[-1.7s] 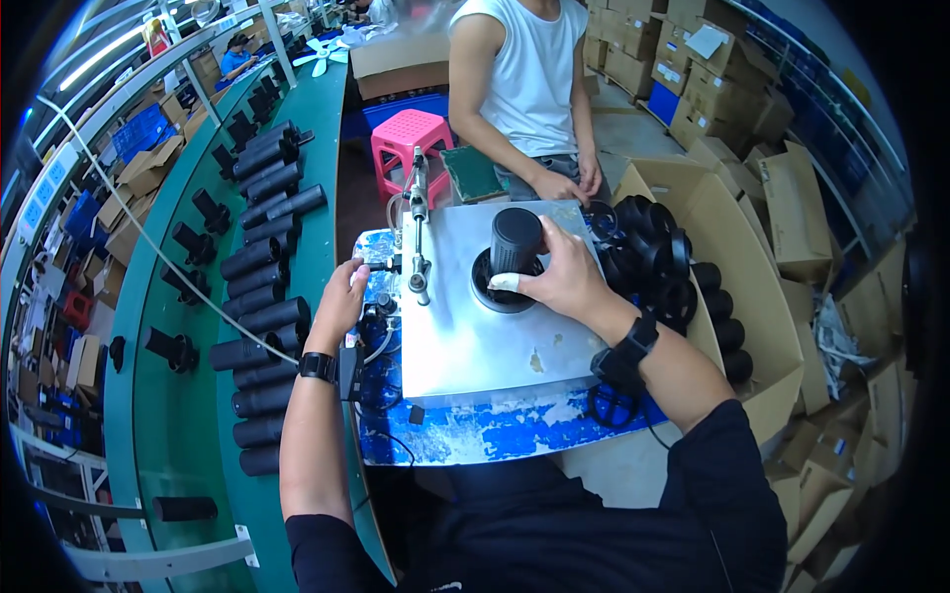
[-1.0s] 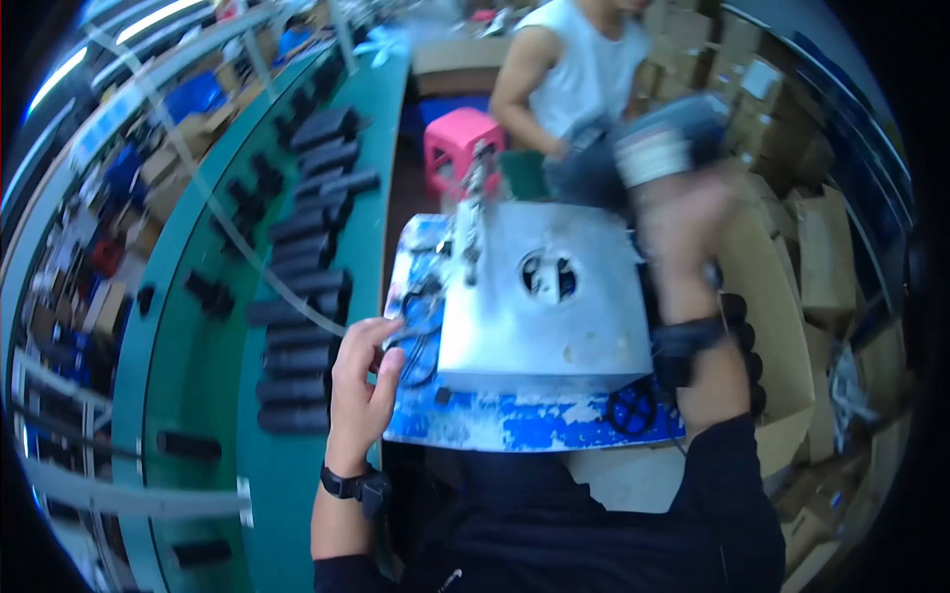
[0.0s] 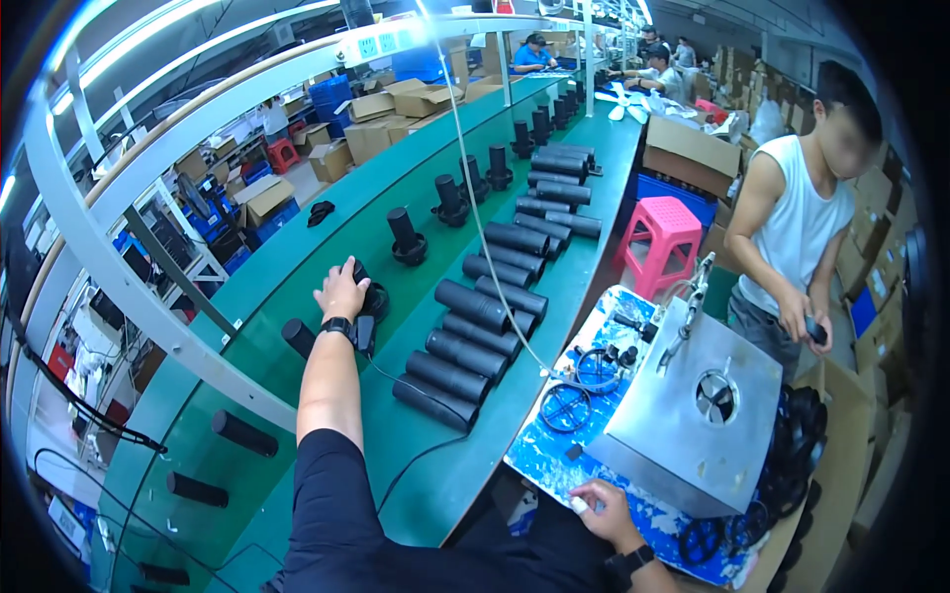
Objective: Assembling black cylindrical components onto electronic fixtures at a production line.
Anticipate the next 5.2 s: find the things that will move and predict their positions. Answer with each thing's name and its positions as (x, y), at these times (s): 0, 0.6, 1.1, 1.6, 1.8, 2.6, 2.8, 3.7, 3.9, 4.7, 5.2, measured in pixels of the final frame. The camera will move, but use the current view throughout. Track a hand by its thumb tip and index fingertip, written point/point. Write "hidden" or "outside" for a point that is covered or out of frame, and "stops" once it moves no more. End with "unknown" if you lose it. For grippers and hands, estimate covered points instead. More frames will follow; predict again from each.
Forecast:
black plastic cylinder: (365, 292) (394, 274) stops
black plastic cylinder: (301, 339) (343, 335) (600, 477) (632, 509) (636, 504) (629, 505) (629, 508) (735, 363) (737, 372) (779, 364) (493, 451)
left hand: (365, 283)/(347, 260) (341, 325)/(324, 293) (606, 481)/(621, 419) (534, 441)/(543, 439) (532, 434)/(542, 431) (532, 438)/(540, 435) (532, 439)/(540, 436) (529, 440)/(537, 435) (543, 443)/(551, 439) (622, 340)/(630, 310) (517, 462)/(492, 404)
right hand: (575, 502)/(573, 496) (578, 499)/(577, 494) (566, 502)/(598, 451) (596, 515)/(619, 492) (593, 517)/(610, 495) (592, 522)/(620, 485) (593, 527)/(623, 490) (719, 382)/(749, 353) (717, 398)/(740, 362) (776, 372)/(797, 341) (536, 501)/(548, 456)

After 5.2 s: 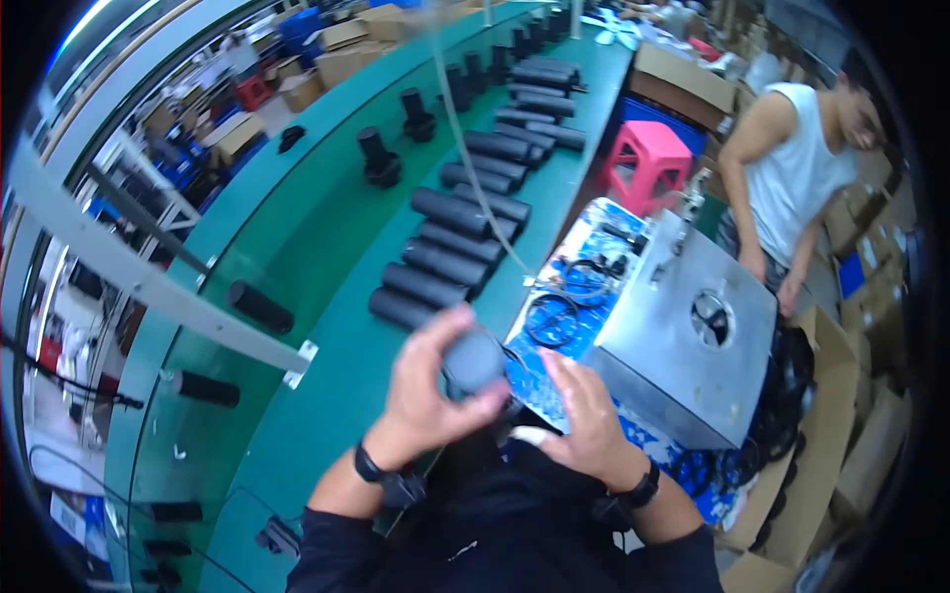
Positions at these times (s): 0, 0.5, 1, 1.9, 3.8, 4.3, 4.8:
black plastic cylinder: (473, 369) (308, 230) (339, 204) stops
black plastic cylinder: (261, 307) (261, 307) (380, 350) (593, 404) (584, 400) (595, 411) (725, 380)
left hand: (501, 383)/(470, 318) (313, 225)/(283, 204) (306, 297)/(303, 263) (536, 381)/(545, 377) unknown
right hand: (524, 426)/(534, 376) (567, 421)/(565, 417) (573, 420)/(575, 407) (558, 428)/(581, 395) (558, 423)/(590, 381) (569, 434)/(599, 396) (731, 419)/(741, 373)

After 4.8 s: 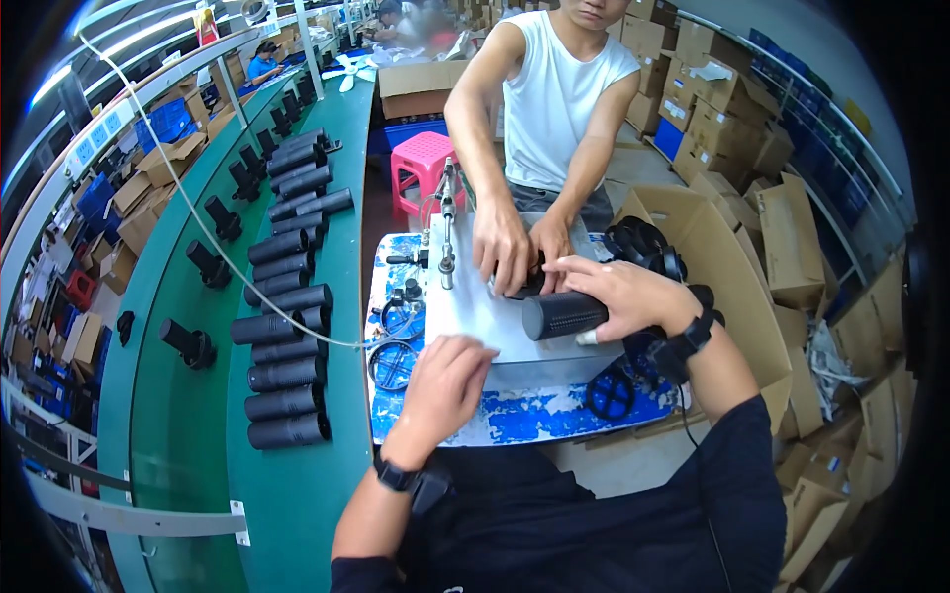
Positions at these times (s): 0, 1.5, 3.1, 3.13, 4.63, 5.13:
black plastic cylinder: (566, 314) (575, 358) (546, 258) (547, 256) (569, 300) (575, 225)
left hand: (484, 363)/(491, 353) (501, 316)/(500, 314) (528, 296)/(515, 274) (530, 295)/(515, 274) (520, 299)/(525, 290) (520, 296)/(527, 287)
right hand: (594, 340)/(574, 300) (602, 365)/(581, 332) (551, 286)/(537, 242) (551, 288)/(536, 245) (583, 326)/(548, 277) (569, 272)/(557, 232)

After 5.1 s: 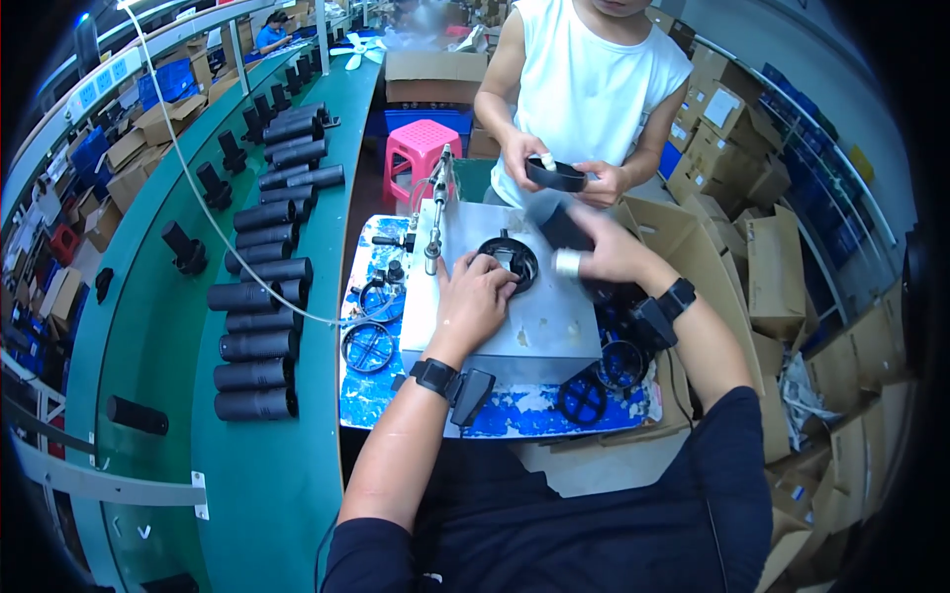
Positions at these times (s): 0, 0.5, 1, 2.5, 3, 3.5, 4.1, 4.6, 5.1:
black plastic cylinder: (564, 225) (537, 221) (517, 241) (313, 452) (137, 300) (175, 262) stops
black plastic cylinder: (137, 415) (137, 415) (137, 415) (137, 415) (137, 415) (141, 366) (421, 412) (529, 312) (477, 366)
left hand: (502, 289)/(509, 282) (469, 281)/(477, 251) (389, 274)/(403, 255) (331, 445)/(273, 409) (154, 297)/(132, 287) (143, 354)/(138, 351) (362, 417)/(311, 351) (452, 350)/(471, 336) (409, 390)/(446, 391)
right hand: (554, 270)/(545, 229) (520, 222)/(536, 201) (496, 264)/(526, 224) (358, 457)/(339, 410) (413, 432)/(404, 420) (407, 429)/(399, 418) (387, 418)/(385, 373) (550, 291)/(511, 278) (487, 373)/(488, 331)

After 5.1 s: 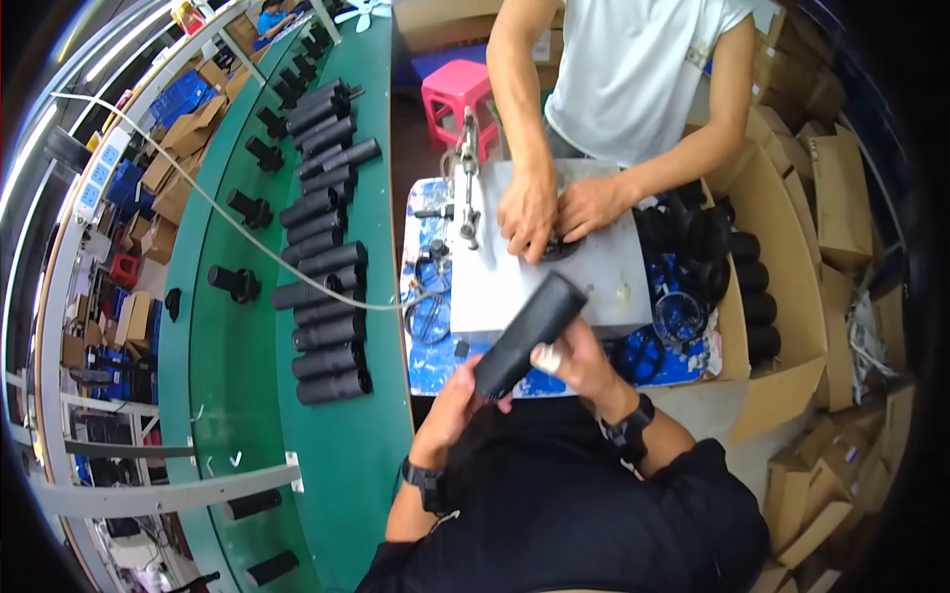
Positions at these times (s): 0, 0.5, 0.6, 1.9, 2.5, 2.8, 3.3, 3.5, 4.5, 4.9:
black plastic cylinder: (528, 335) (518, 361) (520, 357) (561, 207) (670, 195) (350, 477) (215, 360) (233, 342) (218, 332) (218, 332)
black plastic cylinder: (252, 503) (252, 503) (252, 503) hidden hidden hidden hidden hidden (352, 414) (411, 381)
left hand: (462, 370)/(501, 359) (459, 385)/(493, 377) (462, 382)/(497, 374) (430, 209)/(424, 200) (402, 389)/(393, 358) (418, 424)/(372, 387) (218, 346)/(196, 345) (240, 336)/(215, 331) (340, 437)/(322, 415) (392, 414)/(363, 382)
right hand: (532, 351)/(534, 303) (514, 384)/(510, 344) (518, 378)/(513, 336) (541, 232)/(563, 193) (721, 206)/(621, 154) (423, 429)/(398, 387) (479, 388)/(472, 381) (488, 390)/(482, 384) (481, 393)/(477, 385) (442, 407)/(428, 348)

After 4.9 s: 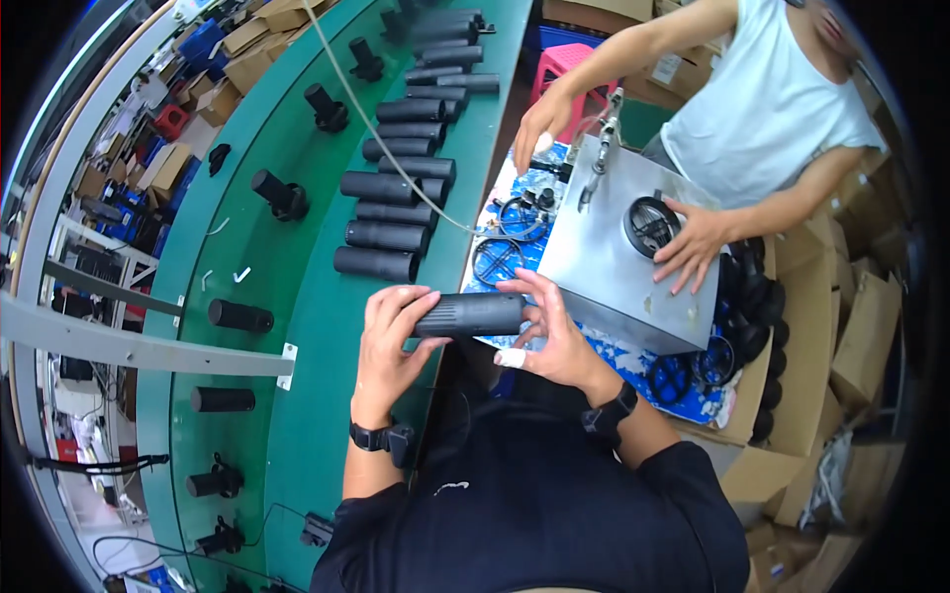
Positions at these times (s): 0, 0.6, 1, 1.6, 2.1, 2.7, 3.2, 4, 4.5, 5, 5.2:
black plastic cylinder: (468, 314) (509, 357) (568, 352) (703, 208) (666, 204) (662, 210) (661, 207) (474, 346) (286, 194) (293, 182) (293, 182)
black plastic cylinder: (240, 316) (240, 316) (240, 316) (240, 316) (240, 316) (240, 316) (240, 316) (240, 316) (240, 316) (240, 316) (259, 248)
left hand: (440, 339)/(432, 294) (526, 387)/(515, 317) (430, 327)/(432, 316) (416, 328)/(419, 321) (417, 327)/(420, 322) (531, 187)/(531, 179) (540, 168)/(531, 154) (481, 365)/(447, 313) (291, 186)/(265, 172) (274, 233)/(247, 212) (275, 247)/(252, 238)
right hand: (501, 352)/(510, 287) (500, 388)/(514, 332) (550, 379)/(570, 334) (702, 210)/(726, 194) (645, 212)/(688, 189) (651, 226)/(678, 184) (648, 222)/(674, 199) (478, 365)/(477, 314) (523, 347)/(520, 338) (524, 348)/(519, 342) (517, 348)/(511, 340)

